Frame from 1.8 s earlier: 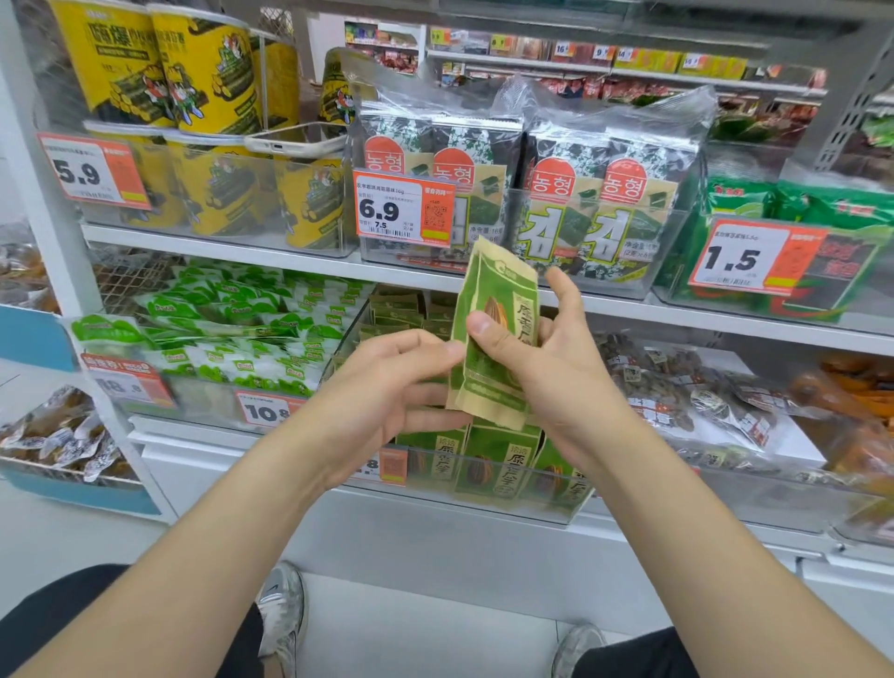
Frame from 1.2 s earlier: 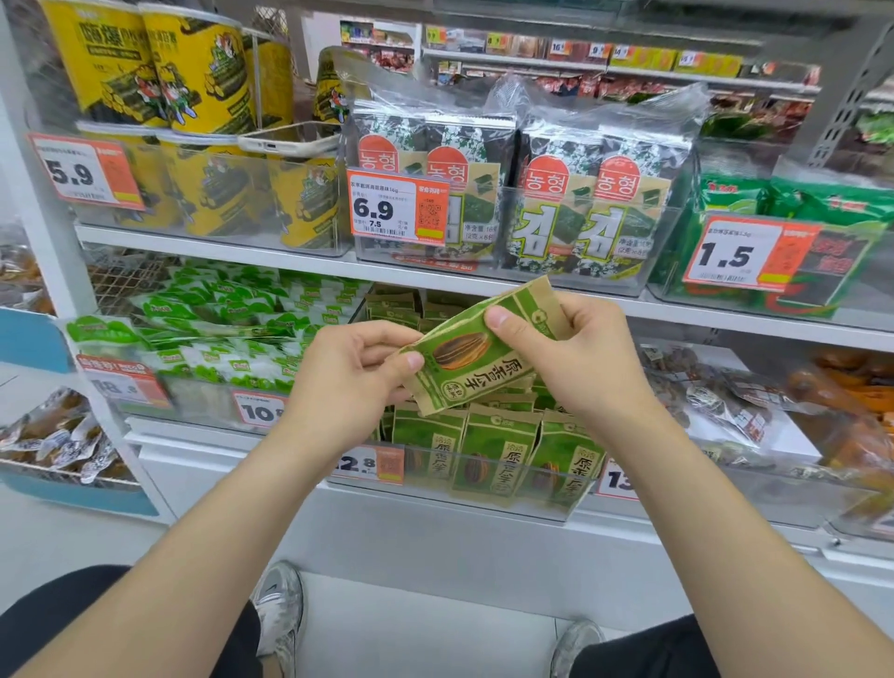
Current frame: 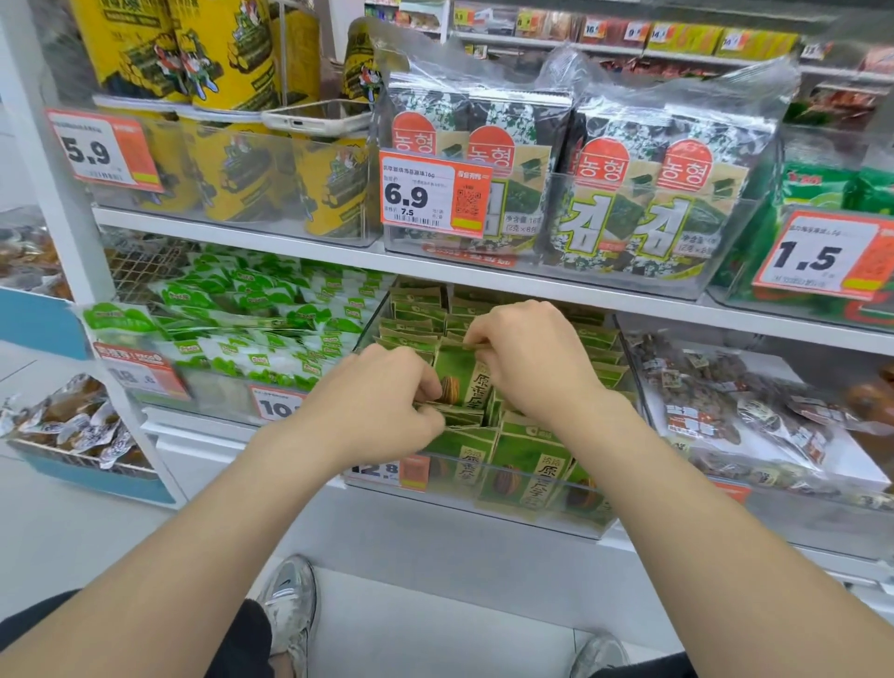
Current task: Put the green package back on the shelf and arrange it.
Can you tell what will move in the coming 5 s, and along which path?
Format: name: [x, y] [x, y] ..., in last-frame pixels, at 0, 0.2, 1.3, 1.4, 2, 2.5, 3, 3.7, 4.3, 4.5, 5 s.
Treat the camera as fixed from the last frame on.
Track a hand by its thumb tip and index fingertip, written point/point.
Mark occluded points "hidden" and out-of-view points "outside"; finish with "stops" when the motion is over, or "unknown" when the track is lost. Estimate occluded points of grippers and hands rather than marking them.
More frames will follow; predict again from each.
green sunflower seed packet: hidden hidden hidden [460, 369] [475, 335] [534, 361] [521, 375] [513, 369] [515, 315] [527, 314] [532, 313]
left hand: [431, 414]/[442, 396] [434, 405]/[439, 392] [448, 433]/[453, 366] [450, 436]/[454, 389] [434, 426]/[460, 380] [512, 347]/[503, 298] [541, 310]/[526, 284] [521, 282]/[524, 297] [536, 338]/[509, 304] [545, 364]/[514, 307] [521, 350]/[514, 310]
right hand: [487, 346]/[462, 337] [466, 367]/[456, 361] [483, 352]/[473, 340] [470, 362]/[461, 348] [508, 308]/[496, 294] [592, 280]/[579, 254] [566, 289]/[546, 301] [521, 329]/[532, 335] [533, 350]/[529, 373] [547, 344]/[526, 380] [575, 335]/[534, 356]

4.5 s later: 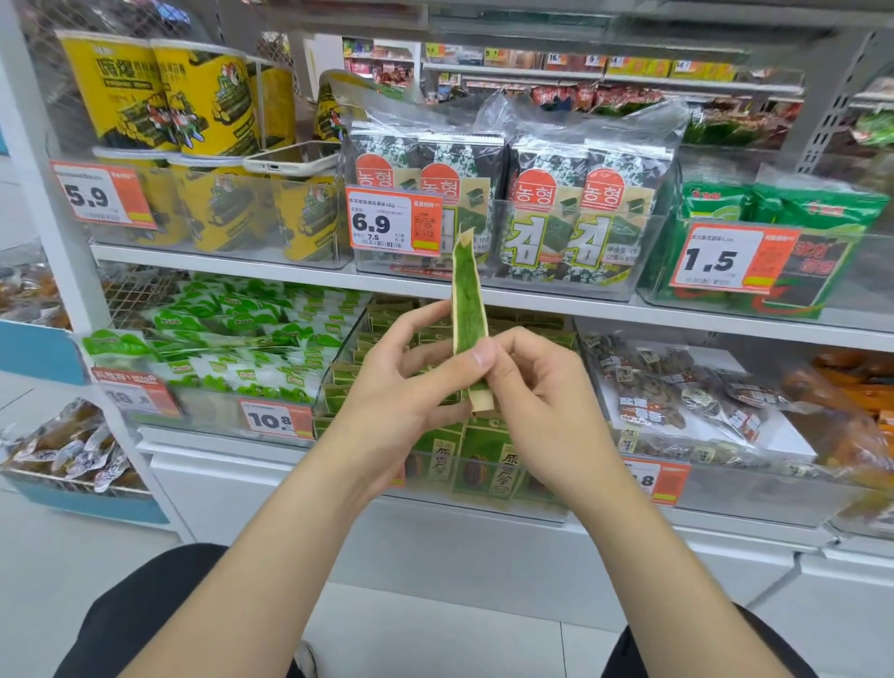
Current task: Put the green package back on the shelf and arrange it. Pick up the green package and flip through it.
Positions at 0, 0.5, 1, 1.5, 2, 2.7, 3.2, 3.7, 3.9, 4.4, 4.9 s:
green sunflower seed packet: [469, 319] [474, 318] [499, 343] [462, 393] [475, 414] [466, 340] [480, 338] [498, 382] [487, 407] [491, 361] [452, 340]
left hand: [483, 359]/[462, 314] [465, 348]/[463, 316] [456, 365]/[486, 358] [464, 337]/[474, 340] [466, 346]/[463, 375] [492, 362]/[459, 323] [474, 370]/[462, 318] [468, 373]/[497, 368] [460, 386]/[492, 399] [433, 359]/[448, 349] [436, 401]/[413, 384]
right hand: [486, 343]/[472, 373] [510, 334]/[478, 353] [532, 326]/[504, 321] [483, 347]/[479, 355] [500, 344]/[486, 369] [477, 354]/[480, 385] [500, 337]/[473, 372] [489, 365]/[541, 317] [539, 329]/[521, 353] [510, 349]/[518, 336] [453, 330]/[456, 310]

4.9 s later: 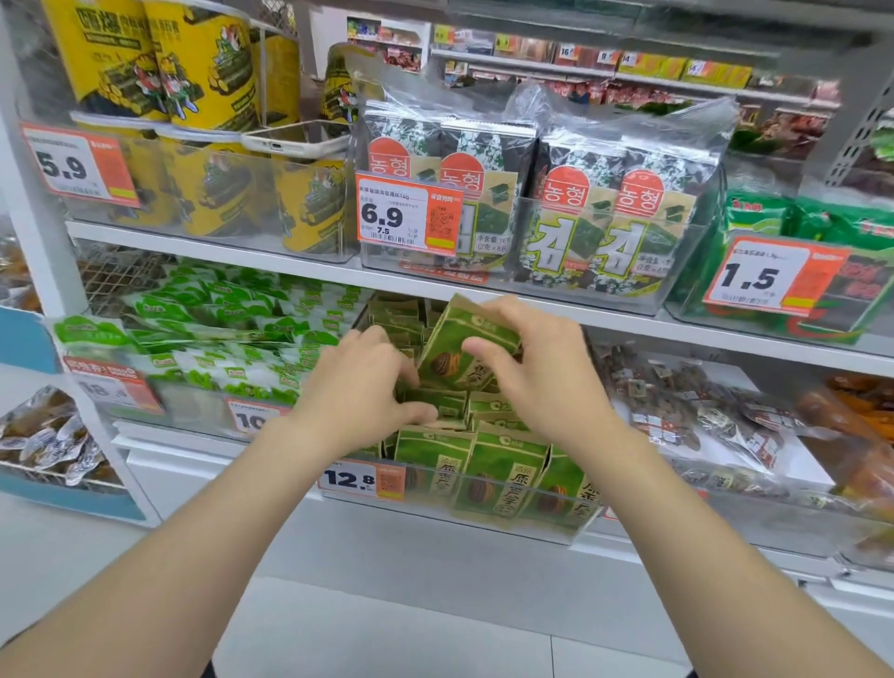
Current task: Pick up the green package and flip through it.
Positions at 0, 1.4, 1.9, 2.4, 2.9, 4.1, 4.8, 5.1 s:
green sunflower seed packet: hidden hidden hidden [439, 368] [440, 366] [501, 366] [495, 367] [464, 350]
left hand: [443, 414]/[418, 392] [437, 378]/[433, 357] [425, 387]/[415, 414] [427, 394]/[424, 409] [427, 392]/[427, 399] [479, 324]/[498, 303] [505, 319]/[504, 329] [458, 295]/[463, 311]
right hand: [468, 338]/[471, 316] [467, 353]/[445, 337] [461, 373]/[449, 363] [473, 374]/[461, 355] [472, 354]/[466, 365] [539, 299]/[524, 299] [522, 316]/[512, 322] [467, 338]/[475, 326]

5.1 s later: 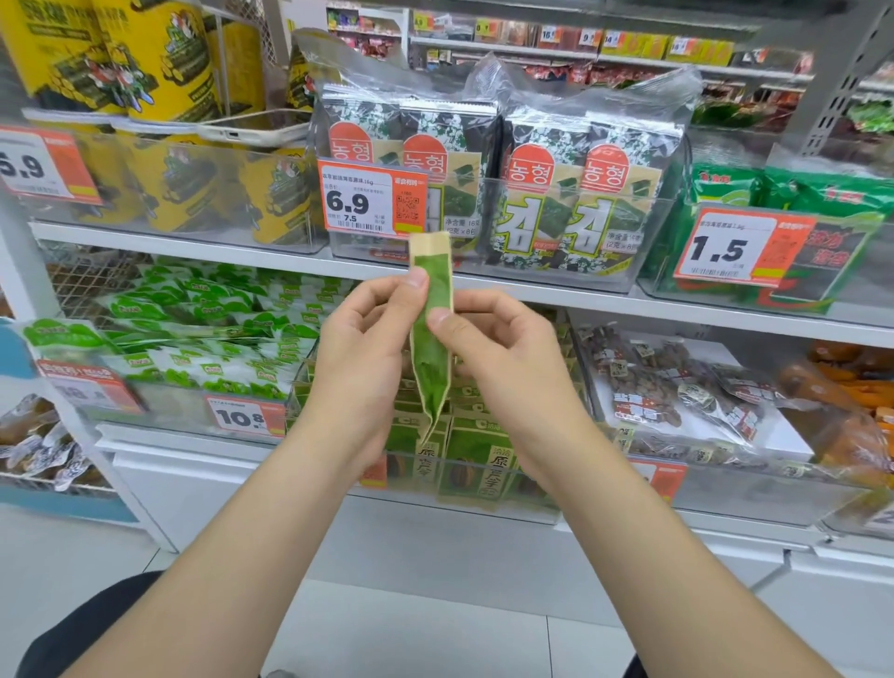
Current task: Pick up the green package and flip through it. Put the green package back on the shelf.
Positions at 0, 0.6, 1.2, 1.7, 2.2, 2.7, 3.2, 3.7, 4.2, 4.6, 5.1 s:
green sunflower seed packet: [432, 333] [404, 267] [430, 288] [417, 319] [446, 364] [439, 377] [419, 356] [385, 307] [419, 304] [435, 302] [461, 345]
left hand: [421, 277]/[429, 294] [415, 290]/[410, 274] [419, 341]/[422, 287] [417, 308]/[406, 306] [404, 308]/[428, 312] [417, 328]/[428, 317] [392, 308]/[395, 306] [355, 288]/[356, 288] [439, 368]/[407, 303] [435, 372]/[427, 300] [435, 360]/[462, 323]
right hand: [433, 321]/[443, 308] [408, 300]/[419, 336] [436, 310]/[426, 345] [418, 363]/[423, 378] [482, 296]/[453, 342] [432, 309]/[438, 318] [400, 350]/[430, 336] [430, 348]/[445, 349] [447, 341]/[438, 355] [462, 332]/[449, 361] [466, 319]/[503, 263]

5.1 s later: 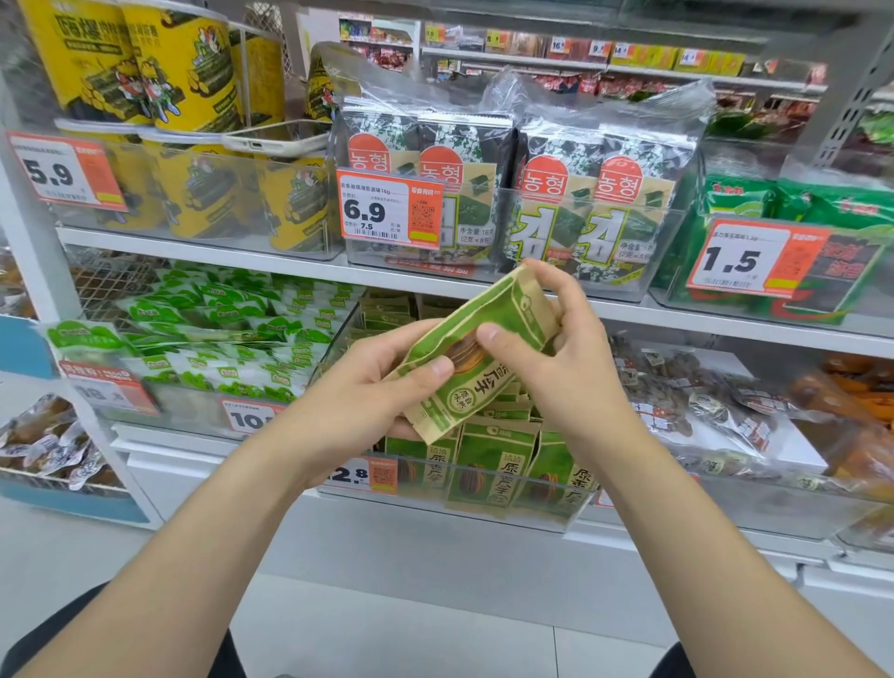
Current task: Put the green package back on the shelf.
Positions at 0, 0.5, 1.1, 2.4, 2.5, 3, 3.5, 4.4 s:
green sunflower seed packet: [475, 352] [477, 346] [443, 350] hidden hidden hidden hidden hidden
left hand: [449, 367]/[476, 330] [407, 328]/[437, 333] [426, 399]/[408, 385] [425, 373]/[409, 375] [426, 376]/[406, 357] [423, 372]/[418, 372] [415, 370]/[412, 368] [385, 345]/[399, 341]
right hand: [480, 327]/[517, 272] [492, 339]/[498, 318] [450, 344]/[442, 313] [437, 359]/[443, 393] [442, 361]/[443, 395] [439, 357]/[440, 352] [445, 352]/[442, 341] [527, 268]/[522, 255]

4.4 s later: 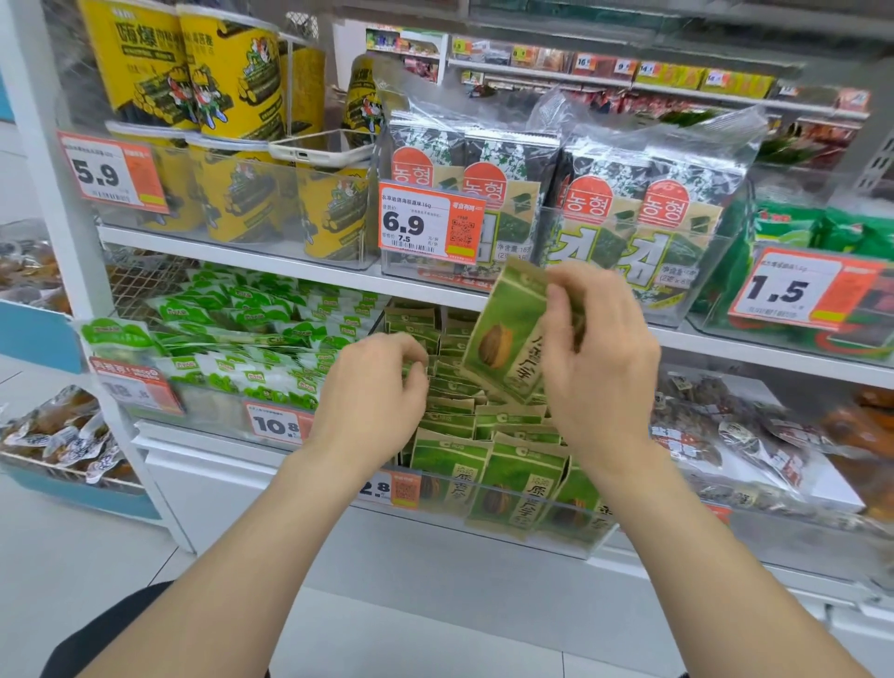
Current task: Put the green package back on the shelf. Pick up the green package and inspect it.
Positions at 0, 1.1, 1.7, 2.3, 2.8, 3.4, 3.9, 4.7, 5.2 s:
green sunflower seed packet: [517, 333] [476, 379] [490, 308] [478, 322] [473, 380] [503, 407] [495, 400] [479, 308] [489, 332]
left hand: [416, 358]/[428, 354] [476, 318]/[478, 338] [501, 354]/[473, 309] [477, 366]/[455, 306] [487, 370]/[459, 347] [482, 352]/[494, 354] [469, 344]/[466, 355] [487, 369]/[473, 314] [473, 367]/[488, 341]
right hand: [570, 289]/[563, 276] [500, 324]/[498, 344] [490, 336]/[504, 358] [504, 342]/[504, 374] [532, 337]/[515, 342] [511, 326]/[502, 341] [486, 350]/[485, 342] [501, 347]/[490, 380] [498, 357]/[522, 321]

